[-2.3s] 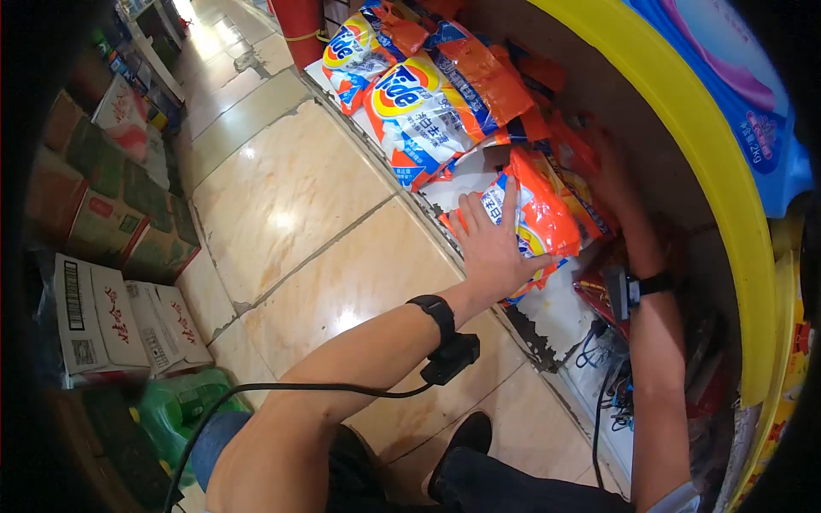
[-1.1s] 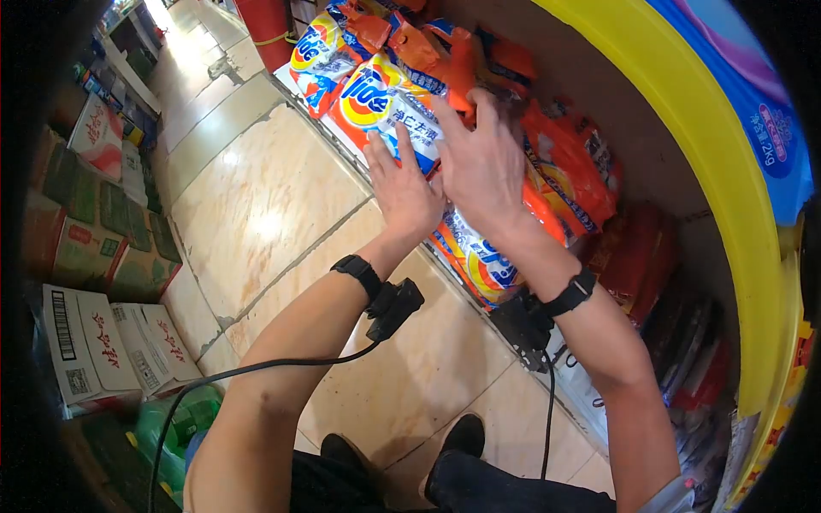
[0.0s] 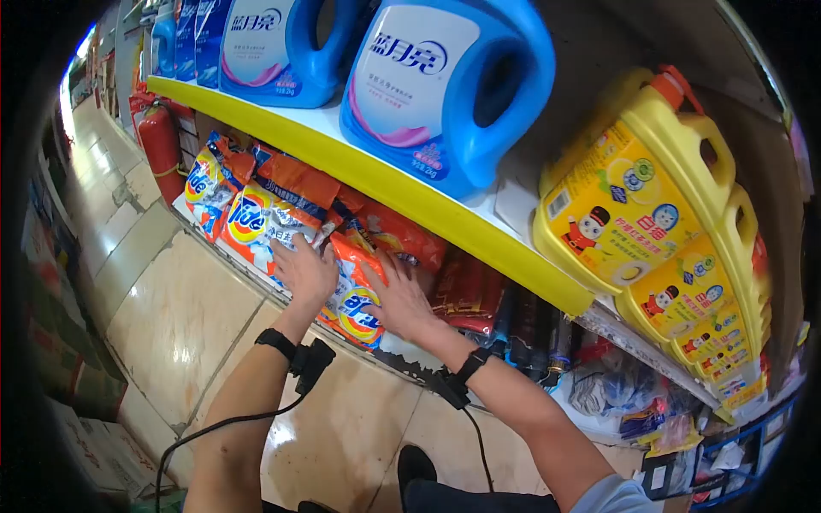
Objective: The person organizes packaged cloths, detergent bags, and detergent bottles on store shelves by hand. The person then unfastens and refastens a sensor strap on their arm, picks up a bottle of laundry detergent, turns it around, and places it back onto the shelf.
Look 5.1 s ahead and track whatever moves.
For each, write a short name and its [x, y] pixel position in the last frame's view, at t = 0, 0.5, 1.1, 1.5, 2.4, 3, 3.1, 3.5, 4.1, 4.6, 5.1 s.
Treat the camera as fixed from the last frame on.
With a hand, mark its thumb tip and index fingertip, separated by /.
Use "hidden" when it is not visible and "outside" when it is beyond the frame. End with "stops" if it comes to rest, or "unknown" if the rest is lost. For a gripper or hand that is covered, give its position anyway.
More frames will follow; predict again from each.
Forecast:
large blue detergent bottle: [439, 83] [439, 83] [439, 83] [439, 83] [443, 80] [447, 76] [445, 76] [442, 75] [438, 71] [446, 64] [446, 64]
left hand: [326, 249]/[296, 236] [302, 192]/[262, 172] [302, 39]/[279, 33] [331, 65]/[303, 52] [354, 29]/[331, 47] [362, 30]/[337, 53] [362, 29]/[340, 44] [340, 38]/[328, 36] [275, 83]/[270, 97] [220, 152]/[221, 176] [212, 284]/[210, 299]
right hand: [367, 306]/[368, 262] [361, 325]/[353, 293] [350, 306]/[352, 259] [537, 48]/[582, 38] [497, 36]/[517, 53] [500, 33]/[511, 48] [500, 33]/[511, 47] [505, 23]/[522, 36] outside [249, 14]/outside [240, 313]/[243, 293]

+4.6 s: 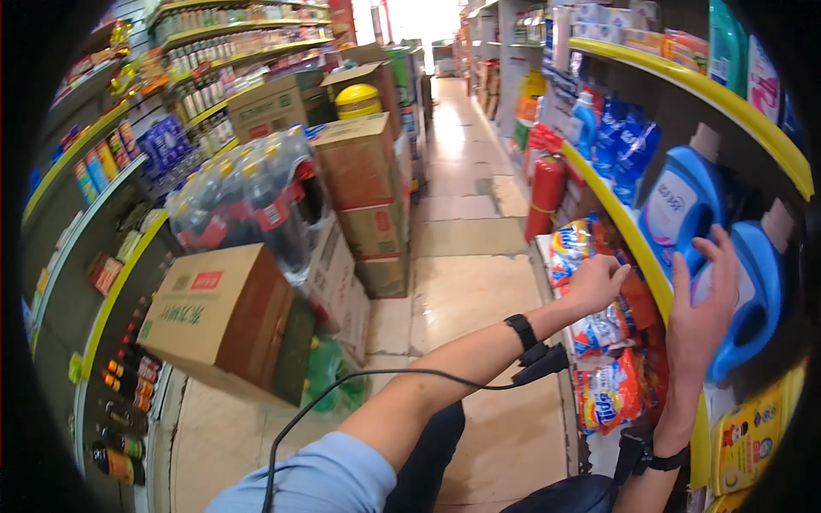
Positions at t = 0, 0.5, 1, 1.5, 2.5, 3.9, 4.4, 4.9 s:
large blue detergent bottle: [682, 205] [682, 205] [682, 205] [680, 209] [681, 209] [700, 213] [689, 213] [686, 212]
left hand: [626, 267]/[615, 276] [550, 316]/[538, 321] [565, 335]/[555, 333] [576, 322]/[565, 323] [543, 198]/[549, 212] [615, 170]/[619, 186] [597, 171]/[602, 185] [582, 151]/[583, 155]
right hand: [686, 262]/[703, 247] [561, 346]/[570, 338] [567, 317]/[572, 314] [680, 169]/[710, 156] [686, 181]/[720, 171] [698, 187]/[729, 174] [682, 180]/[715, 171] [681, 176]/[713, 166]

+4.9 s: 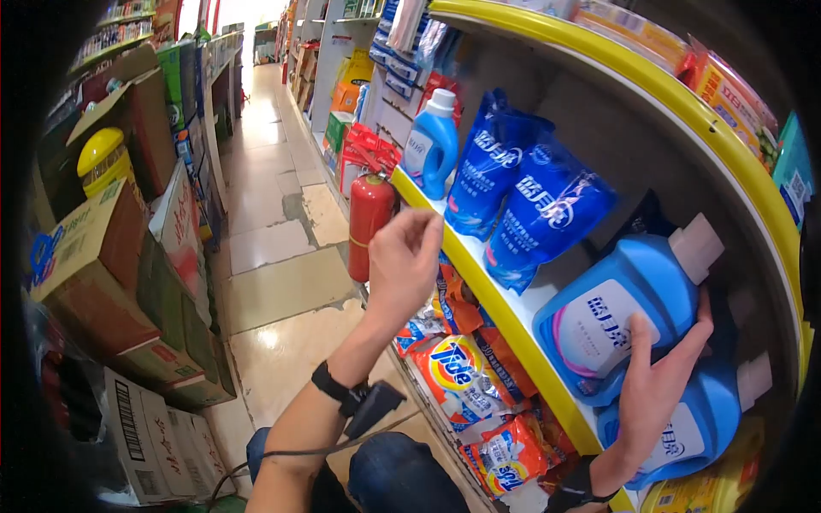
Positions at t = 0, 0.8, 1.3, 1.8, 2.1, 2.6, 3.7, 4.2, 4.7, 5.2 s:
large blue detergent bottle: [620, 318] [619, 319] [629, 316] [627, 312] [597, 328] [547, 356] [570, 371] [558, 377] stops
dark blue detergent refill pouch: [644, 221] [644, 221] [644, 221] [644, 221] [644, 221] [644, 221] [628, 247] [591, 202] [590, 208] [606, 201]
left hand: [441, 221]/[440, 221] [483, 177]/[458, 178] [590, 311]/[592, 291] [617, 375]/[620, 357] [618, 419]/[616, 406] [629, 428]/[637, 412] [584, 464]/[608, 445] [585, 469]/[611, 446] [584, 455]/[611, 429] [589, 459]/[614, 431]
right hand: [650, 314]/[700, 292] [647, 319]/[700, 299] [646, 324]/[703, 303] [634, 342]/[703, 311] [629, 379]/[695, 337] [709, 371]/[714, 337] [640, 231]/[655, 221] [593, 189]/[612, 184] [593, 170]/[602, 184] [669, 269]/[689, 262]

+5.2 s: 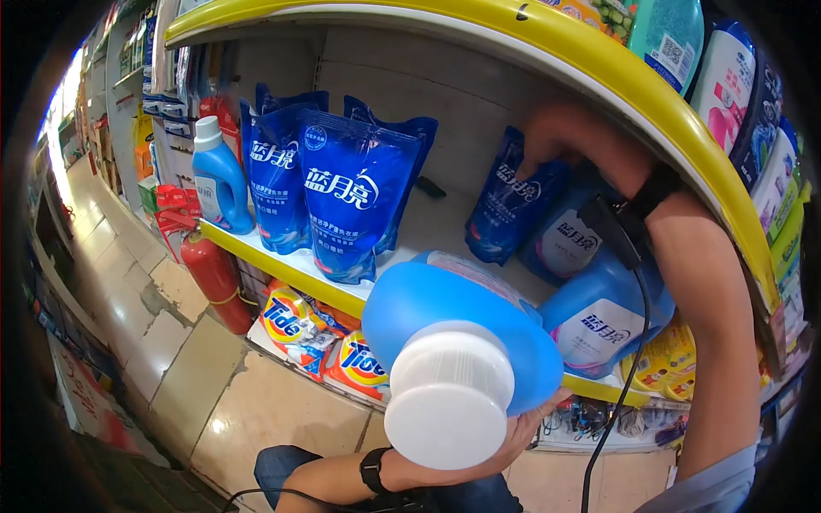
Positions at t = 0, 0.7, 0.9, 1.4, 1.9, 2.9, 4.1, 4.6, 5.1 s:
large blue detergent bottle: [459, 340] [472, 331] [479, 330] [490, 327] [483, 329] [474, 324] [526, 257] [511, 237] [498, 233]
dark blue detergent refill pouch: [513, 199] [441, 128] [427, 120] [348, 96] [344, 101] [344, 101] hidden hidden hidden
dark blue detergent refill pouch: [492, 201] [492, 201] [492, 201] [492, 201] [492, 201] [474, 157] hidden hidden hidden
left hand: [537, 402]/[546, 363] [526, 412]/[548, 382] [521, 415]/[540, 387] [527, 420]/[539, 394] [510, 396]/[542, 376] [564, 386]/[566, 363] [557, 352]/[551, 353] [539, 325]/[532, 318] [357, 230]/[363, 253]
right hand: [519, 176]/[540, 156] [445, 103]/[464, 91] [430, 95]/[446, 82] [353, 101]/[372, 88] [414, 92]/[433, 88] [489, 107]/[493, 103] [569, 253]/[574, 196] [540, 230]/[571, 194] [534, 257]/[563, 211]

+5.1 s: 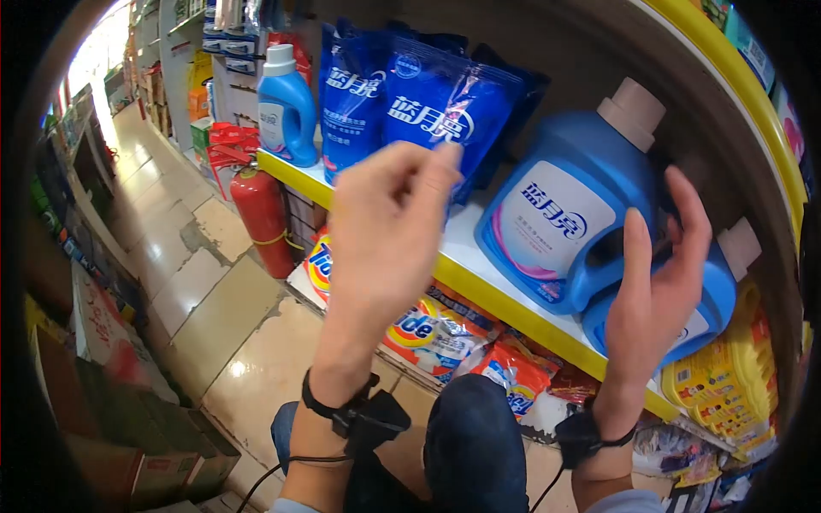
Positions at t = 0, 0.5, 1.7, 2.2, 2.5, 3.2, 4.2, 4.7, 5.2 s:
dark blue detergent refill pouch: [443, 118] [436, 132] [401, 188] stops
left hand: [454, 156]/[452, 186] [277, 138]/[315, 140] [203, 178]/[218, 163] [217, 170]/[236, 158] [180, 161]/[219, 159] [189, 181]/[208, 169] [105, 214]/[102, 238] [76, 238]/[81, 267] [52, 254]/[49, 278]
right hand: [629, 222]/[660, 181] [465, 107]/[501, 119] [286, 407]/[262, 349] [301, 419]/[280, 379] [286, 414]/[272, 377] [278, 375]/[290, 384] [281, 405]/[283, 398] [249, 368]/[260, 368] [269, 417]/[259, 404]

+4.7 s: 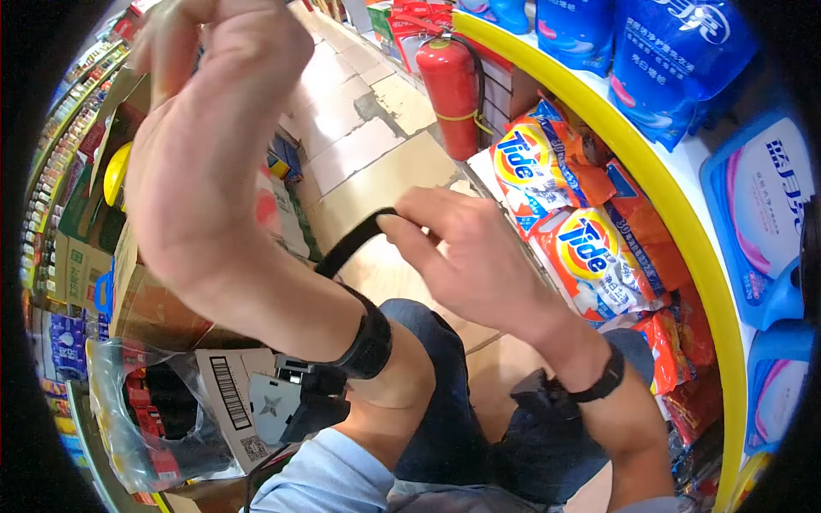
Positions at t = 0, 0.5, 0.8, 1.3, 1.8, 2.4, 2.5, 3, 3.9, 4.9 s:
left hand: [166, 36]/[169, 69] [142, 75]/[131, 97] [156, 57]/[143, 75] outside outside/[407, 15] [369, 46]/[403, 62] [409, 43]/[426, 71] [484, 134]/[473, 133] [479, 174]/[472, 175] [356, 47]/[384, 37]
right hand: [393, 228]/[407, 233] [393, 298]/[386, 277] [395, 301]/[398, 279] [421, 308]/[423, 284] [430, 299]/[385, 251] [417, 311]/[388, 269] [419, 308]/[388, 270] [396, 234]/[392, 204] [358, 266]/[402, 269] [371, 302]/[370, 244]

